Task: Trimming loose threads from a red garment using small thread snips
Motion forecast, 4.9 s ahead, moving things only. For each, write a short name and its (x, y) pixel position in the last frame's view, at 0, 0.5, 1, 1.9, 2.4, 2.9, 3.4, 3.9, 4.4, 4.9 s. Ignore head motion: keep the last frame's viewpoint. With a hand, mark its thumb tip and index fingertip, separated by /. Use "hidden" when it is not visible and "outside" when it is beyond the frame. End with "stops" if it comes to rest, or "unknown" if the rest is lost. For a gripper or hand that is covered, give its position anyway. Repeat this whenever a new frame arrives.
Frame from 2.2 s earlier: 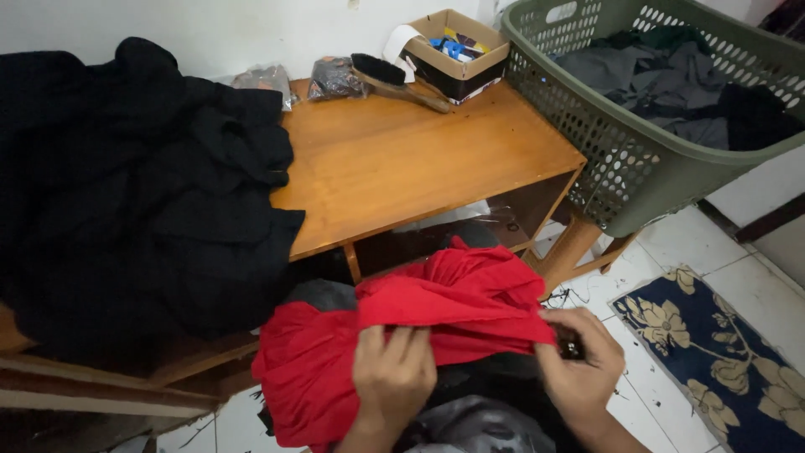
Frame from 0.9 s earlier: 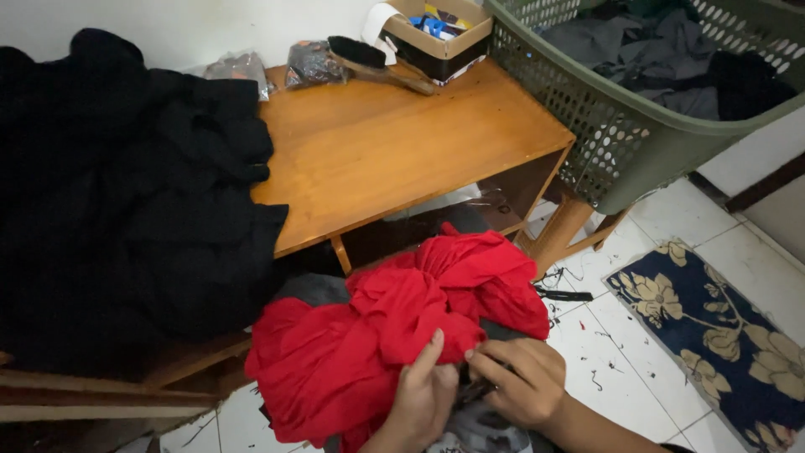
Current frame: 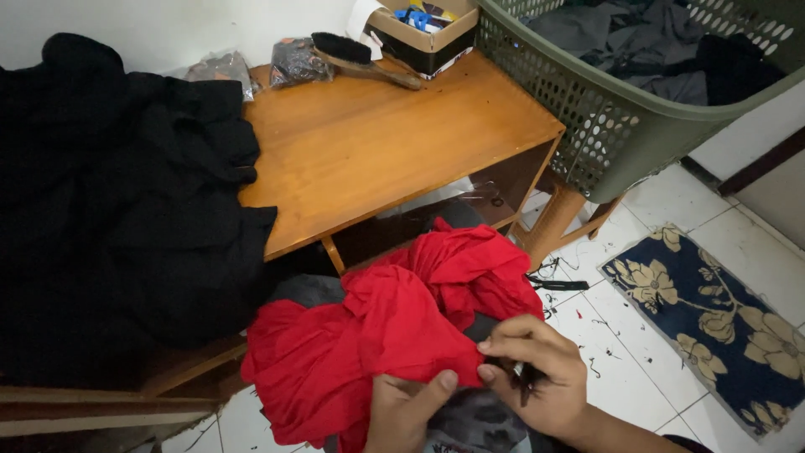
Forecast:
small black thread snips: (525, 380) (516, 382) (515, 367) (510, 354) (491, 351) (514, 347) (533, 360) (537, 360) (476, 406) hidden
left hand: (453, 373)/(449, 347) (470, 379)/(467, 385) (471, 369)/(474, 358) (434, 357)/(438, 366) (372, 328)/(380, 338) (464, 343)/(475, 334) (447, 367)/(405, 410) (463, 379)/(433, 338) (465, 393)/(427, 339) (461, 420)/(382, 341)
right hand: (481, 368)/(484, 347) (475, 368)/(475, 361) (475, 356)/(476, 351) (496, 366)/(483, 334) (448, 353)/(487, 355) (469, 345)/(510, 353) (485, 354)/(528, 367) (490, 354)/(532, 368) (456, 440)/(503, 421) (469, 354)/(509, 379)

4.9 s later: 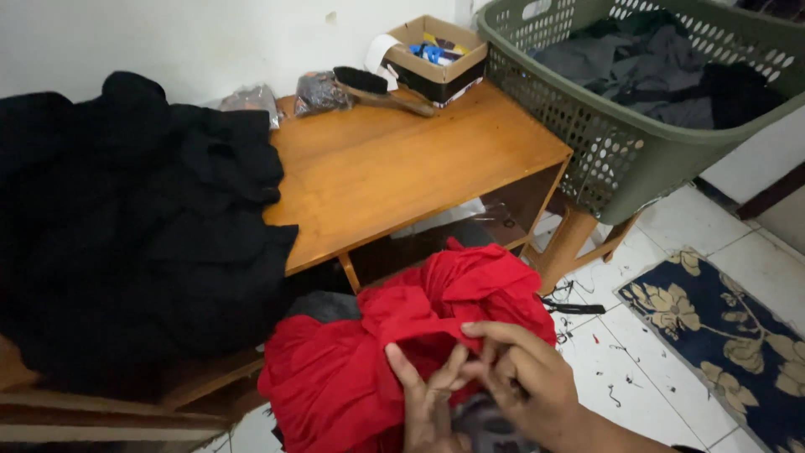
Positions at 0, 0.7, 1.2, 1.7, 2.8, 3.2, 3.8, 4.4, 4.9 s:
red garment: (396, 325) (400, 339) (400, 343) (404, 354) (403, 335) (403, 339) (406, 340) (392, 334) (398, 329)
small black thread snips: hidden hidden hidden (545, 430) (513, 379) (526, 370) (496, 421) (533, 350) (529, 339)
left hand: (471, 431)/(395, 352) (452, 374)/(432, 354) (424, 378)/(407, 392) (390, 377)/(441, 383) (462, 387)/(450, 389) (443, 372)/(438, 378) (433, 365)/(431, 378) (493, 403)/(473, 351) (468, 364)/(472, 366)
right hand: (477, 362)/(515, 386) (500, 392)/(537, 425) (487, 439)/(489, 438) (508, 452)/(502, 433) (499, 392)/(490, 363) (514, 396)/(487, 350) (462, 398)/(464, 397) (494, 359)/(493, 358) (523, 349)/(503, 334)

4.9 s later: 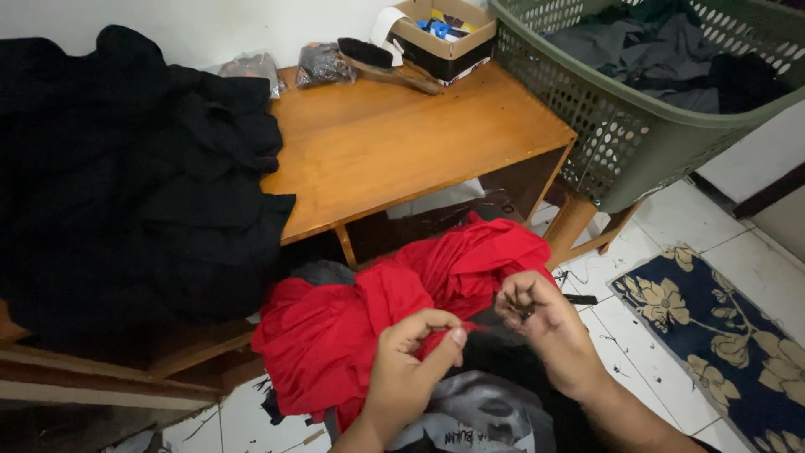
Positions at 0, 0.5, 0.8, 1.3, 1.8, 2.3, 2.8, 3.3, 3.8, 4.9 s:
small black thread snips: (525, 310) (498, 338) (508, 337) (506, 338) (510, 338) (512, 337) stops
left hand: (461, 332)/(466, 335) (451, 323)/(457, 325) (458, 334)/(464, 336) (459, 336)/(469, 338) (460, 337)/(471, 336) (466, 341)/(481, 342) (466, 340)/(482, 340) (471, 350)/(468, 343) stops
right hand: (518, 317)/(498, 305) (489, 345)/(478, 334) (479, 342)/(480, 350) (475, 347)/(481, 360) (479, 349)/(486, 357) (482, 350)/(489, 362) (485, 352)/(491, 356) (489, 340)/(491, 349) stops

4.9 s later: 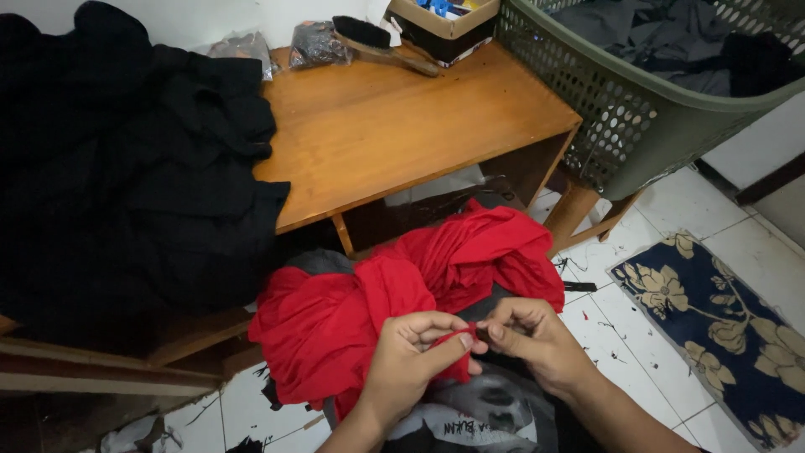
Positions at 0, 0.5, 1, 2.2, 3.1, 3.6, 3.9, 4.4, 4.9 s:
small black thread snips: (518, 330) (518, 331) (513, 307) (531, 272) (523, 329) (481, 331) (479, 330) (495, 321) (510, 313)
left hand: (472, 338)/(473, 333) (471, 341)/(475, 336) (470, 342)/(470, 333) (467, 327)/(474, 329) (469, 353)/(476, 302) (473, 358)/(482, 306) (473, 357)/(482, 307) (473, 357)/(480, 306) (471, 365)/(481, 320)
right hand: (487, 330)/(490, 338) (488, 333)/(493, 341) (515, 316)/(487, 307) (505, 272)/(501, 276) (500, 330)/(488, 340) (488, 328)/(490, 344) (486, 331)/(487, 345) (509, 319)/(495, 331) (480, 332)/(496, 336)

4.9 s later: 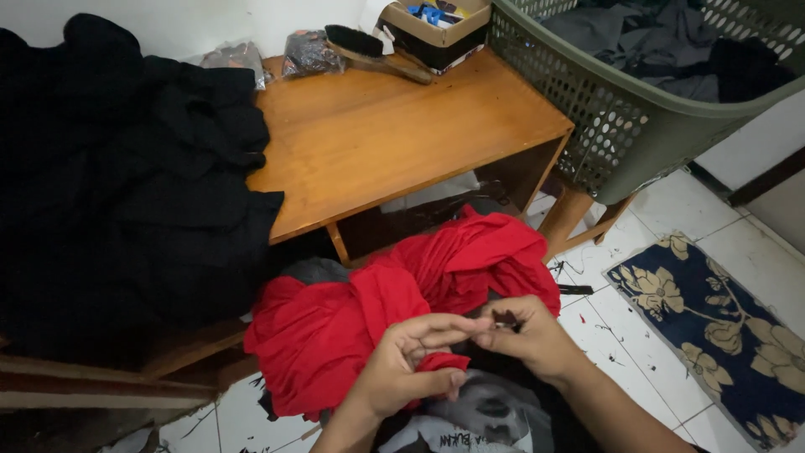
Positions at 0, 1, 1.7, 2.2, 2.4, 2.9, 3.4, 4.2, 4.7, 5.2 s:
small black thread snips: (506, 321) (512, 349) hidden hidden hidden (510, 373) (496, 357) hidden hidden hidden
left hand: (466, 376)/(476, 329) (438, 325)/(437, 299) (350, 321)/(344, 278) (368, 313)/(413, 285) (377, 318)/(426, 297) (415, 318)/(424, 306) (447, 341)/(434, 356) (433, 343)/(449, 339) (395, 323)/(441, 341) (453, 350)/(452, 339)
right hand: (476, 340)/(491, 344) (475, 338)/(468, 333) (498, 354)/(501, 354) (482, 351)/(494, 359) (485, 351)/(489, 351) (464, 356)/(476, 335) (476, 327)/(476, 324) (478, 376)/(467, 364) stops

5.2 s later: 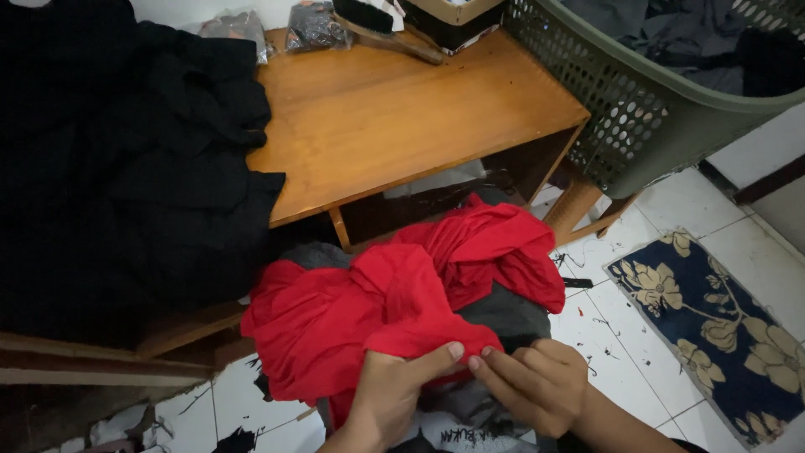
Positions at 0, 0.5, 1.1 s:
left hand: (461, 346)/(460, 334) (459, 352)/(449, 347) (457, 345)/(452, 336)
right hand: (488, 371)/(476, 358) (501, 347)/(487, 323) (491, 347)/(478, 322)

